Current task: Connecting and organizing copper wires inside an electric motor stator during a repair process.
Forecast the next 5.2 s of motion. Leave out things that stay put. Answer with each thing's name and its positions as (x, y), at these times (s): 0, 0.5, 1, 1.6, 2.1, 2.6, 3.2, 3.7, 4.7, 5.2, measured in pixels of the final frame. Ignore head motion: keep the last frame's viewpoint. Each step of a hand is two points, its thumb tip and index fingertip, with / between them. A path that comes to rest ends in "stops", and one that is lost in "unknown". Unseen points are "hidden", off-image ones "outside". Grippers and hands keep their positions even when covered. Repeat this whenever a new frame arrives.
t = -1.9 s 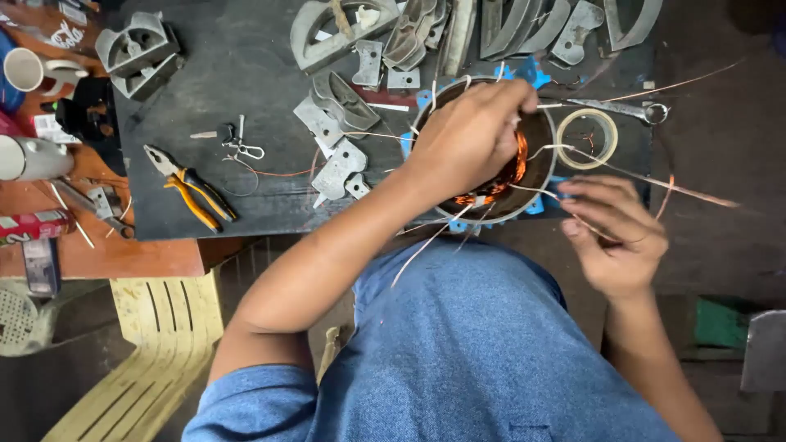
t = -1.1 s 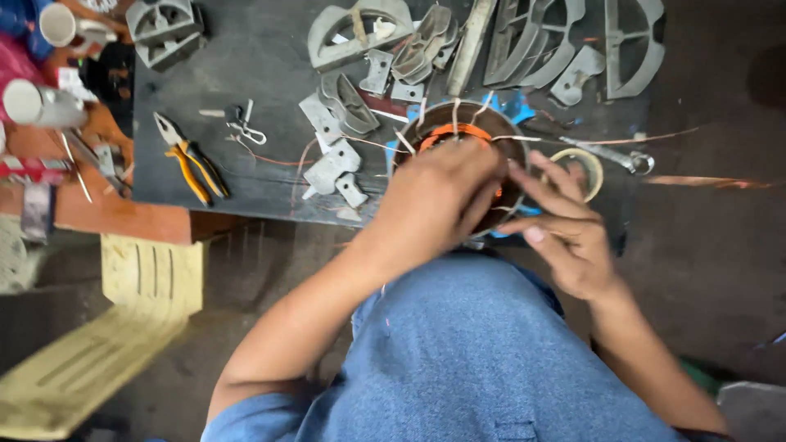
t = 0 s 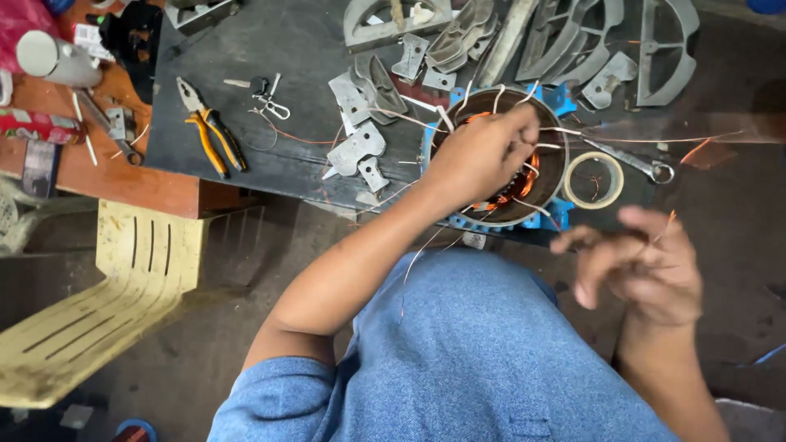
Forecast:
copper lead wires with white sleeves: (589, 142) (598, 142) (584, 167) (582, 173) (575, 163) (568, 161) (563, 161) (567, 163) (570, 173) (571, 168)
left hand: (522, 148)/(526, 145) (521, 160)/(523, 131) (550, 161)/(541, 161) (542, 175)/(536, 181) (547, 169)/(545, 160) (548, 165)/(556, 145) (550, 171)/(535, 143) (553, 175)/(556, 157) (553, 176)/(556, 172) (551, 168)/(554, 171)
right hand: (628, 280)/(628, 215) (623, 200)/(631, 166) (584, 176)/(580, 165) (572, 179)/(575, 164) (575, 168)/(578, 165) (572, 163)/(571, 158) (567, 157)/(565, 158) (568, 163)/(573, 153) (576, 172)/(575, 166) (576, 168)/(576, 159)

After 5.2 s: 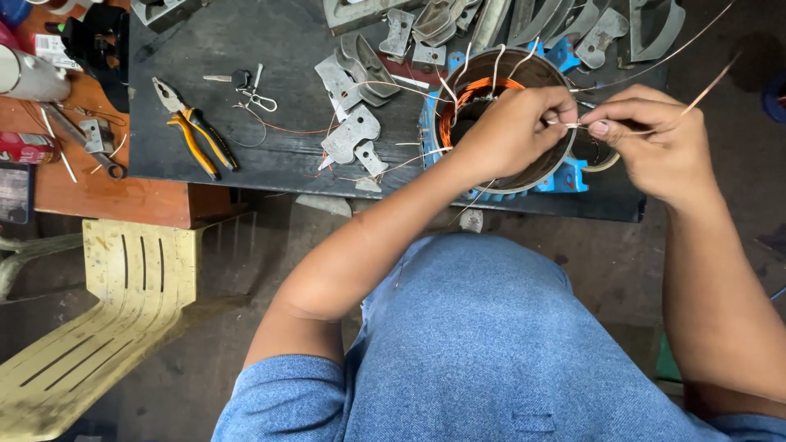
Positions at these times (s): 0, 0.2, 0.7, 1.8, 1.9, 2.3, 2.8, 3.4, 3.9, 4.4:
right hand: (587, 125)/(586, 116) (589, 124)/(593, 111) (598, 122)/(600, 118) (613, 128)/(599, 129) (611, 126)/(602, 124) (600, 127)/(588, 118) (587, 124)/(585, 119) (590, 117)/(590, 111) (582, 122)/(586, 118) (578, 105)/(587, 125)

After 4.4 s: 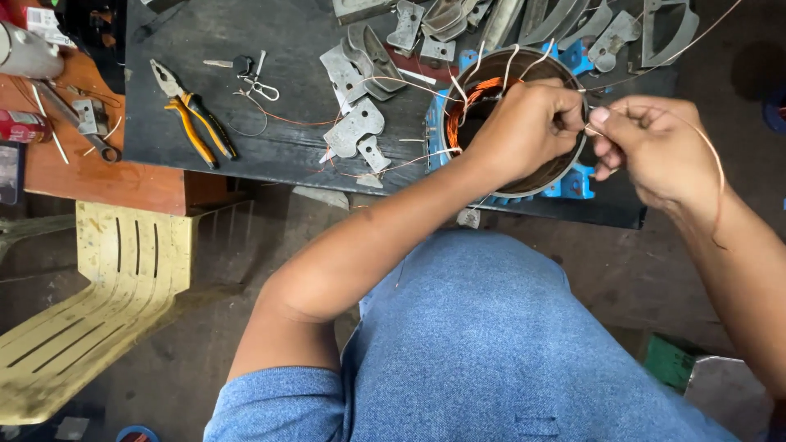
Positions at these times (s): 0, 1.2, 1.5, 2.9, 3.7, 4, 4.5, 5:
copper lead wires with white sleeves: (592, 129) (589, 129) (594, 127) (598, 153) (612, 120) (623, 113) (601, 131) (603, 114)
left hand: (567, 133)/(568, 140) (578, 128)/(582, 131) (579, 129)/(587, 134) (578, 129)/(579, 134) (578, 123)/(587, 128) (578, 124)/(590, 128) (582, 128)/(591, 120) (582, 126)/(585, 121)
right hand: (589, 112)/(596, 133) (594, 143)/(596, 121) (598, 136)/(603, 120) (667, 288)/(657, 290) (596, 149)/(614, 129) (646, 158)/(653, 125) (609, 134)/(608, 123) (592, 124)/(592, 130)

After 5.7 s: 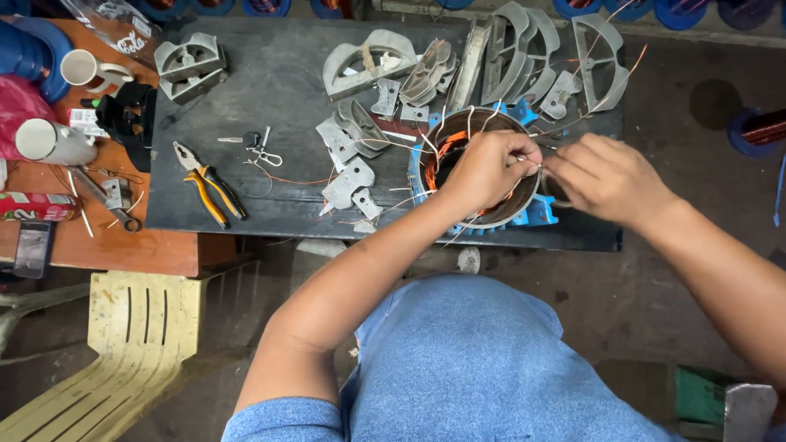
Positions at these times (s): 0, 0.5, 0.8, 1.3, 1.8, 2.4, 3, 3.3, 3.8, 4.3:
copper lead wires with white sleeves: (547, 165) (551, 162) (554, 162) (553, 164) (553, 160) (553, 161) (552, 163) (557, 152) (549, 164) (558, 154)
left hand: (532, 164)/(539, 168) (538, 167)/(548, 144) (534, 168)/(516, 91) (537, 172)/(534, 76) (527, 169)/(543, 78) stops
right hand: (552, 166)/(551, 163) (554, 163)/(548, 173) (570, 143)/(555, 159) (551, 173)/(560, 161) (560, 166)/(555, 176) (553, 169)/(561, 157) (556, 166)/(551, 169) (556, 196)/(564, 206) (549, 171)/(552, 158) (548, 165)/(553, 173)

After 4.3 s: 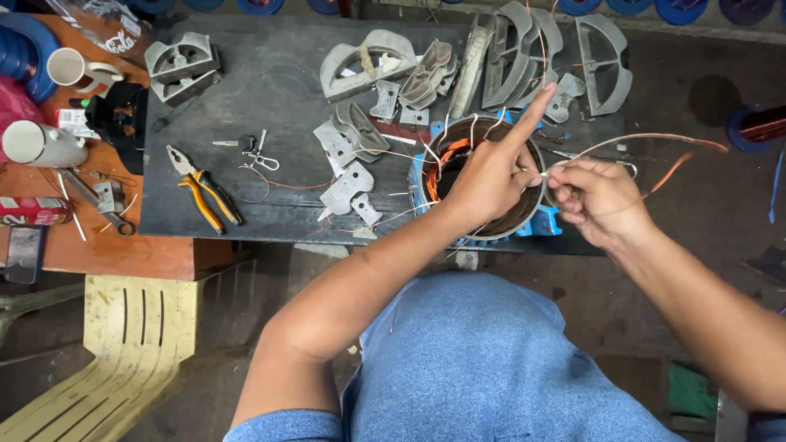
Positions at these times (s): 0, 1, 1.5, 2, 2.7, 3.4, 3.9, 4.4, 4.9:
copper lead wires with white sleeves: (561, 165) (556, 173) (556, 174) (555, 176) (560, 166) (593, 188) (612, 182) (642, 179) (631, 180)
left hand: (527, 177)/(547, 88) (527, 176)/(550, 89) (531, 179)/(546, 91) (525, 178)/(550, 93) (531, 179)/(552, 94) (531, 181)/(555, 100) (525, 167)/(562, 120) (530, 240)/(522, 208) (557, 208)/(538, 172)
right hand: (551, 174)/(555, 183) (561, 180)/(557, 184) (566, 184)/(565, 167) (554, 174)/(557, 181) (542, 192)/(551, 164) (655, 204)/(645, 197) (742, 186)/(735, 187) unknown

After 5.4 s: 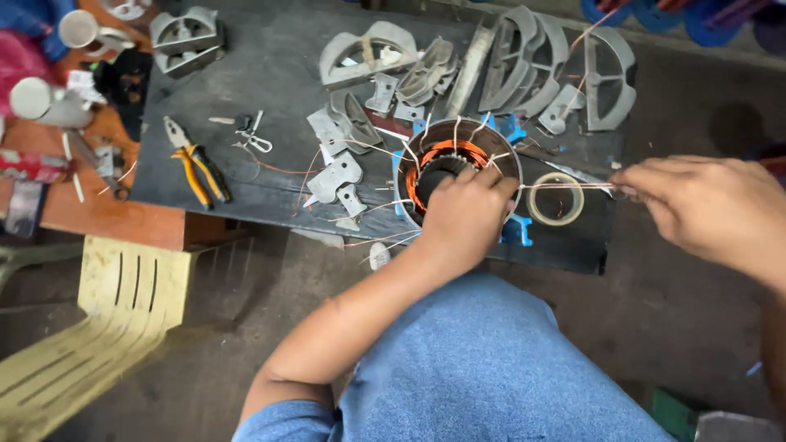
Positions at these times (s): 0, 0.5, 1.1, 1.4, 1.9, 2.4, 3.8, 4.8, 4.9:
copper lead wires with white sleeves: (575, 185) (574, 188) (551, 185) (541, 190) (549, 190) (550, 194) (503, 154) (534, 181) (542, 181)
left hand: (503, 207)/(506, 195) (487, 185)/(497, 189) (357, 214)/(365, 189) (373, 255)/(383, 229) (357, 253)/(360, 229) (361, 233)/(362, 207) (483, 180)/(497, 129) (506, 187)/(525, 177) (515, 182)/(532, 178)
right hand: (639, 193)/(620, 182) (636, 196)/(613, 190) (557, 198)/(548, 180) (546, 195)/(542, 185) (569, 197)/(561, 190) (533, 244)/(531, 218) (493, 188)/(511, 159) (541, 178)/(551, 153) (547, 179)/(562, 155)

